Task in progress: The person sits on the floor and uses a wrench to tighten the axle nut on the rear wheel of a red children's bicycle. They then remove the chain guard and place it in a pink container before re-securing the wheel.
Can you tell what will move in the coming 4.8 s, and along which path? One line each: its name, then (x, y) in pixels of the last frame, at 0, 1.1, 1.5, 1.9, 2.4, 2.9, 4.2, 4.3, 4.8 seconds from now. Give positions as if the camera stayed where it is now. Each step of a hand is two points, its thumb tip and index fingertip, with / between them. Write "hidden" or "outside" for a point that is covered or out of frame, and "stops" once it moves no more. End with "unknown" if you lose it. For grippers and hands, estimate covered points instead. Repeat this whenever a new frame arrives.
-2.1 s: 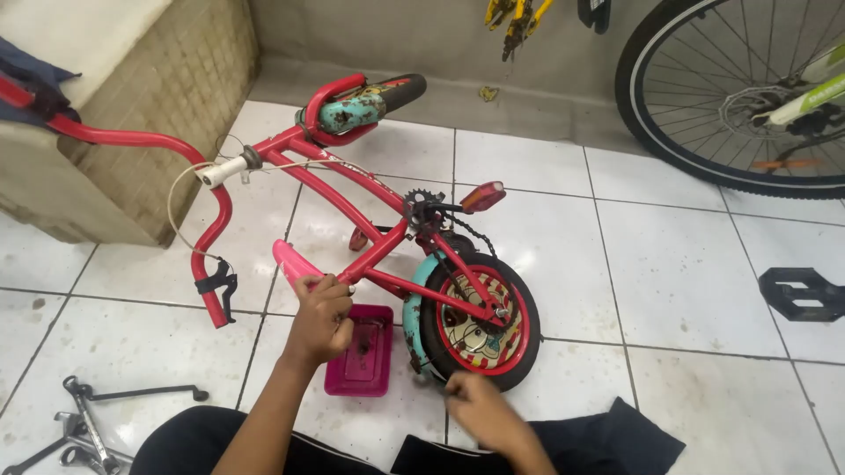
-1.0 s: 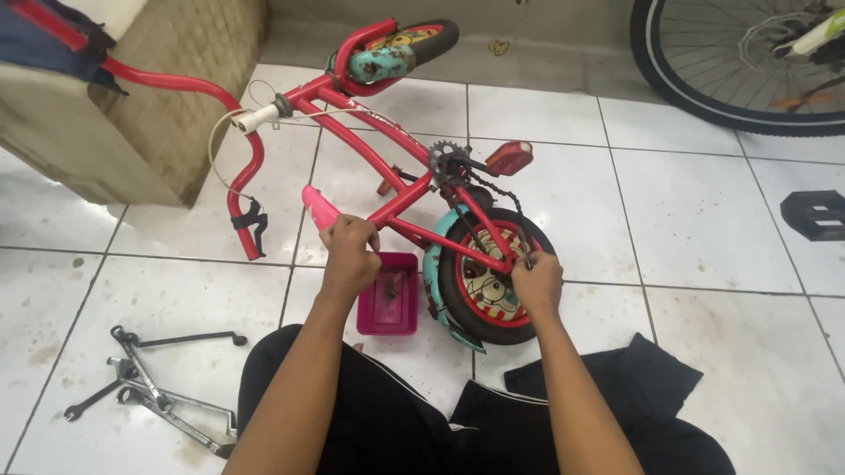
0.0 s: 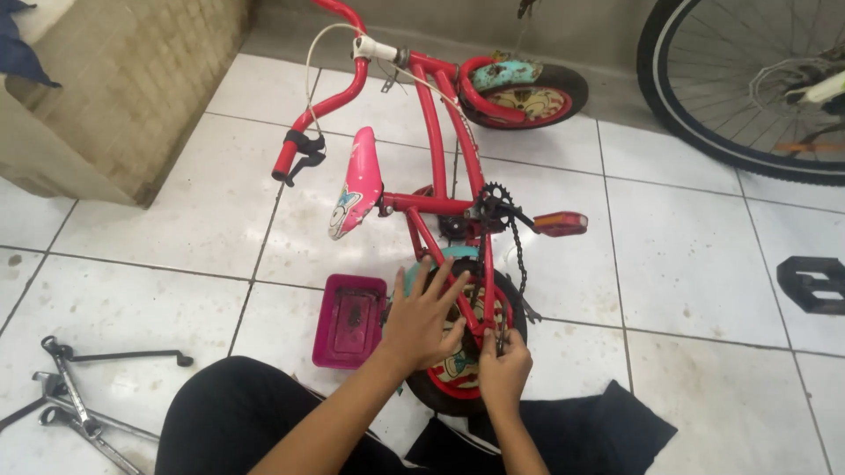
red children's bicycle: (452, 207) (434, 183) (439, 183) (443, 178) (444, 178) (439, 178) stops
dark open-end wrench: (500, 338) (477, 314) (467, 318) (461, 309) (452, 314) (444, 313) (447, 305) (449, 292) (465, 270)
left hand: (462, 322)/(463, 271) (430, 332)/(430, 265) (425, 327)/(434, 270) (426, 318)/(429, 270) (433, 315)/(429, 282) (424, 319)/(425, 285) (411, 266)/(412, 240) (411, 267)/(413, 242) (416, 258)/(413, 247)
right hand: (489, 336)/(488, 344) (479, 314)/(470, 318) (468, 317)/(460, 320) (454, 312)/(456, 306) (451, 318)/(448, 325) (445, 313)/(441, 318) (462, 291)/(463, 294) (459, 274)/(463, 275) (472, 244)/(476, 241)

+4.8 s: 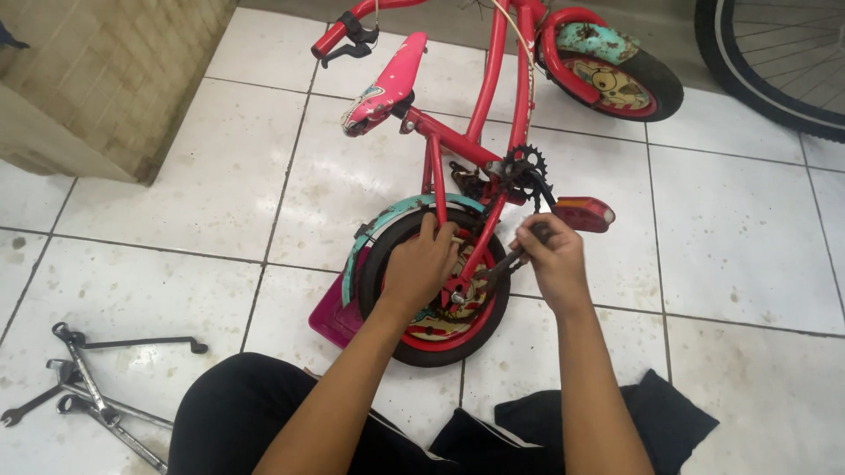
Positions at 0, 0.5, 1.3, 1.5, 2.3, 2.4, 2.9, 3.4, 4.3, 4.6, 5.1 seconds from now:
dark open-end wrench: (510, 260) (492, 326) (469, 321) (487, 310) (499, 249) (523, 254) (501, 321) (478, 317) (453, 328) (454, 322) (446, 323)
left hand: (453, 244)/(450, 231) (466, 263)/(454, 229) (449, 305)/(457, 249) (455, 306)/(456, 250) (449, 300)/(460, 253) (450, 296)/(458, 254) (442, 289)/(457, 250) (447, 288)/(460, 246) (455, 295)/(458, 245) stops
right hand: (519, 230)/(523, 226) (505, 339)/(521, 344) (478, 331)/(473, 324) (496, 310)/(509, 304) (504, 235)/(516, 218) (542, 241)/(554, 227) (521, 333)/(521, 328) (495, 332)/(497, 333) (462, 337)/(436, 341) (462, 316)/(441, 337) (453, 318)/(430, 336)

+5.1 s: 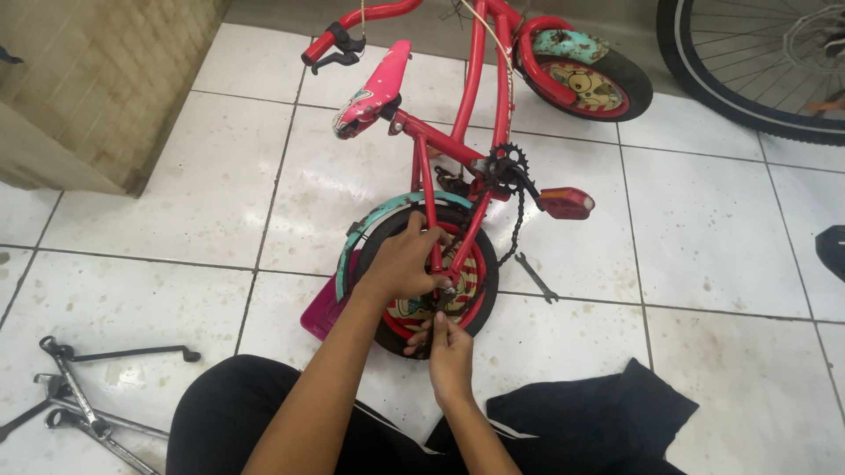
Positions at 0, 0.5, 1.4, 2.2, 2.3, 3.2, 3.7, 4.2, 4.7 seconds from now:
red children's bicycle: (463, 154) (463, 154) (464, 154) (464, 154) (464, 154) (462, 155) (464, 155) (473, 172) (477, 160)
dark open-end wrench: (434, 318) (420, 315) (470, 270) (438, 322) (436, 321) (456, 328) (484, 283) (420, 301) (319, 264)
left hand: (444, 288)/(441, 244) (448, 284)/(439, 243) (446, 266)/(443, 251) (443, 263)/(444, 231) (442, 263)/(444, 231) (441, 276)/(443, 234) (445, 266)/(448, 236) (395, 251)/(407, 224) (328, 300)/(319, 291)
right hand: (441, 313)/(420, 331) (429, 305)/(404, 306) (472, 273)/(478, 275) (439, 324)/(423, 332) (436, 321)/(420, 329) (456, 316)/(445, 324) (495, 285)/(501, 290) (411, 304)/(404, 296) (325, 275)/(308, 259)

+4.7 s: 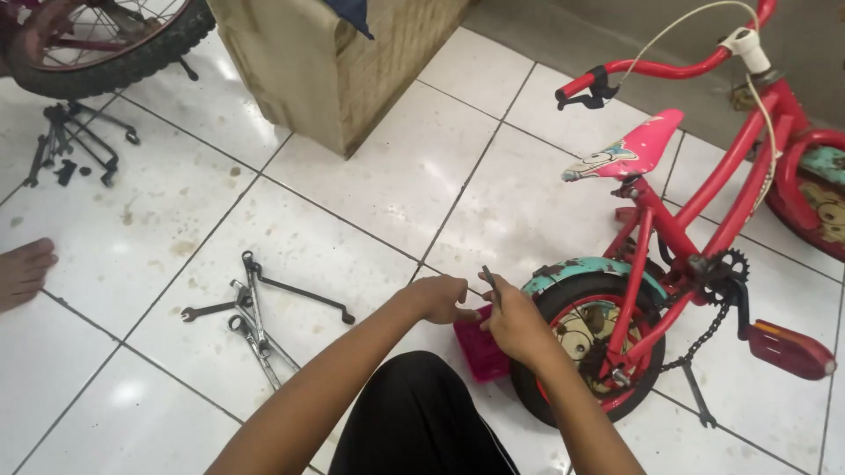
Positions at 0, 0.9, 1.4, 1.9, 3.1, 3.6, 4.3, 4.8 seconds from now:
red children's bicycle: (680, 244) (680, 244) (680, 244) (680, 244) (680, 244) (691, 246) (663, 240) (667, 245)
dark open-end wrench: (492, 286) (508, 266) (716, 348) outside outside (683, 394) (584, 381) (581, 378)
pink plastic container: (482, 348) (458, 285) (644, 365) outside (812, 472) (792, 468) stops
left hand: (472, 317)/(459, 302) (431, 260)/(425, 261) (615, 329)/(602, 318) (769, 471)/(759, 459) (816, 464)/(781, 442) (666, 361)/(674, 342) (586, 328)/(613, 306) (584, 332)/(616, 311)
right hand: (497, 300)/(480, 277) (510, 278)/(510, 279) (713, 361)/(699, 360) outside outside (688, 403)/(667, 400) (587, 376)/(566, 373) (584, 366)/(564, 376)

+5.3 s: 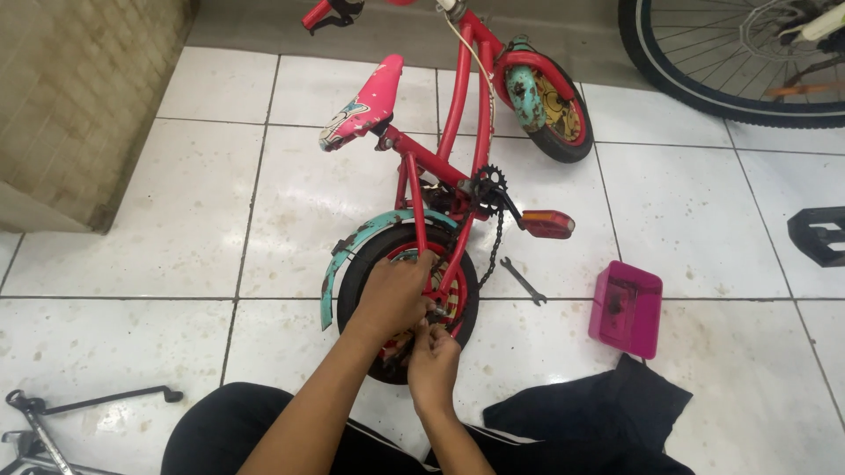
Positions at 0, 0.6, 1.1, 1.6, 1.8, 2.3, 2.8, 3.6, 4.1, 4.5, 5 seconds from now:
dark open-end wrench: (420, 335) (417, 338) (475, 331) (453, 316) (451, 320) (450, 318) (472, 198) (457, 231) (542, 275) (665, 307) (665, 325)
round black metal guard: hidden hidden hidden hidden hidden (446, 200) (443, 207) (341, 205) (475, 281) (566, 309) (564, 323)
left hand: (422, 305)/(425, 263) (417, 291)/(424, 261) (425, 288)/(426, 263) (329, 251)/(334, 245) (343, 292)/(335, 281) (384, 241)/(403, 217) (409, 211)/(422, 201) (294, 219)/(313, 208) (441, 287)/(446, 284) (567, 328)/(549, 321) (567, 336)/(555, 337)
right hand: (423, 322)/(405, 338) (423, 321)/(404, 335) (458, 333)/(473, 343) (439, 315)/(448, 314) (441, 324)/(446, 316) (447, 327)/(443, 306) (472, 204)/(468, 189) (445, 235)/(447, 223) (521, 270)/(522, 297) (645, 308)/(656, 305) (664, 335)/(662, 330)

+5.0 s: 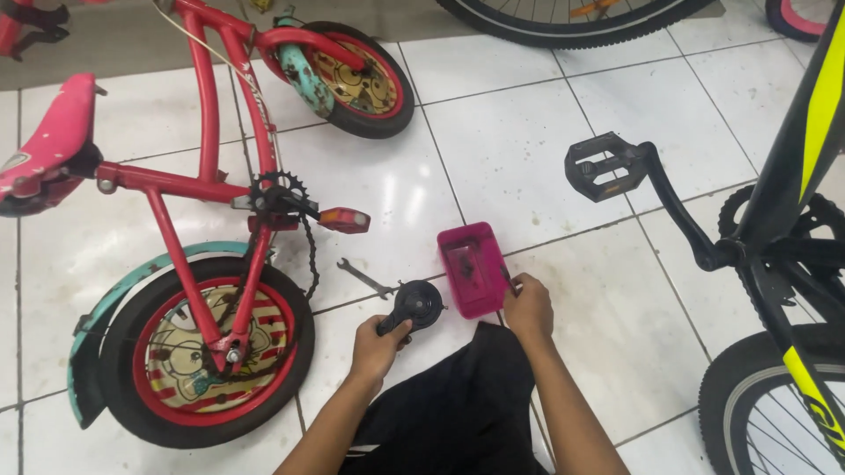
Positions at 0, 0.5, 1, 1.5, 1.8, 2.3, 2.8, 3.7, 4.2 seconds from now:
dark open-end wrench: (510, 282) (544, 269) (494, 277) (351, 319) (253, 346) (245, 366) (220, 373) (252, 349) (212, 384)
pink plastic container: (473, 269) (510, 253) stops
round black metal guard: (415, 307) (448, 289) (451, 291) stops
left hand: (409, 324)/(404, 325) (448, 317)/(441, 306) (464, 328)/(436, 311) (303, 340)/(308, 314) (189, 336)/(181, 312) (217, 329)/(200, 327) (209, 336)/(199, 333) (214, 333)/(199, 324) (214, 328)/(198, 328)
right hand: (509, 293)/(511, 287) (544, 277)/(546, 272) (494, 286)/(502, 273) (350, 327)/(350, 326) (252, 350)/(246, 351) (238, 377)/(238, 373) (206, 370)/(196, 388) (257, 351)/(254, 351) (210, 364)/(197, 373)

